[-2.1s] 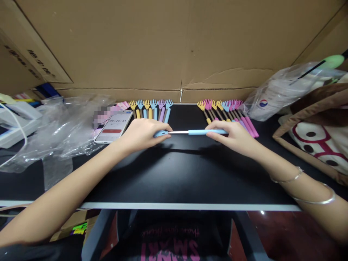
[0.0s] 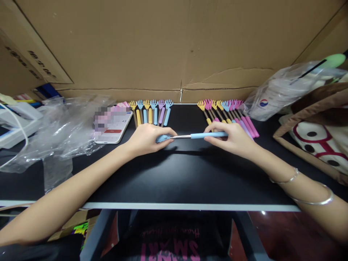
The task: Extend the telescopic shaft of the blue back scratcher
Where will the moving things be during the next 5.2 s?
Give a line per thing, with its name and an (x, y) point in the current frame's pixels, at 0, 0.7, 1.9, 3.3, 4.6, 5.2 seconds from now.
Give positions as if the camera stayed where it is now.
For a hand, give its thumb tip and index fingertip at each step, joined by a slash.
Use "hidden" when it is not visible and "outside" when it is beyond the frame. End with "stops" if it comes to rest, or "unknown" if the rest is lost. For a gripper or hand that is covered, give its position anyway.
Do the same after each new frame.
blue telescopic back scratcher: (191, 136) (191, 136) (190, 137) (189, 137) (191, 135) (195, 145)
left hand: (172, 139)/(174, 136) (172, 140)/(175, 137) (171, 140)/(174, 137) (170, 139)/(172, 136) (172, 137)/(175, 134) (181, 145)/(177, 142)
right hand: (205, 139)/(207, 137) (205, 140)/(207, 137) (208, 135)/(206, 137) (206, 135)/(205, 137) (208, 137)/(208, 136) (197, 148)/(197, 144)

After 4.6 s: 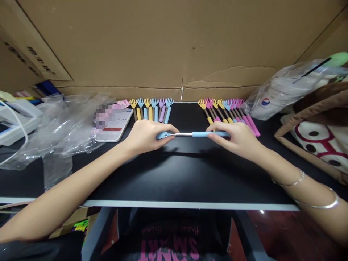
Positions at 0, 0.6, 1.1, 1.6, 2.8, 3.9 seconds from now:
blue telescopic back scratcher: (192, 134) (195, 144) (197, 135) (193, 127) (196, 122) (198, 122)
left hand: (173, 135)/(175, 132) (181, 143)/(177, 140) (174, 135)/(169, 132) (160, 130)/(155, 133) (119, 123)/(115, 124) (128, 120)/(128, 117)
right hand: (208, 136)/(209, 135) (198, 147)/(198, 143) (205, 138)/(205, 135) (224, 130)/(223, 134) (278, 114)/(267, 126) (260, 135)/(261, 134)

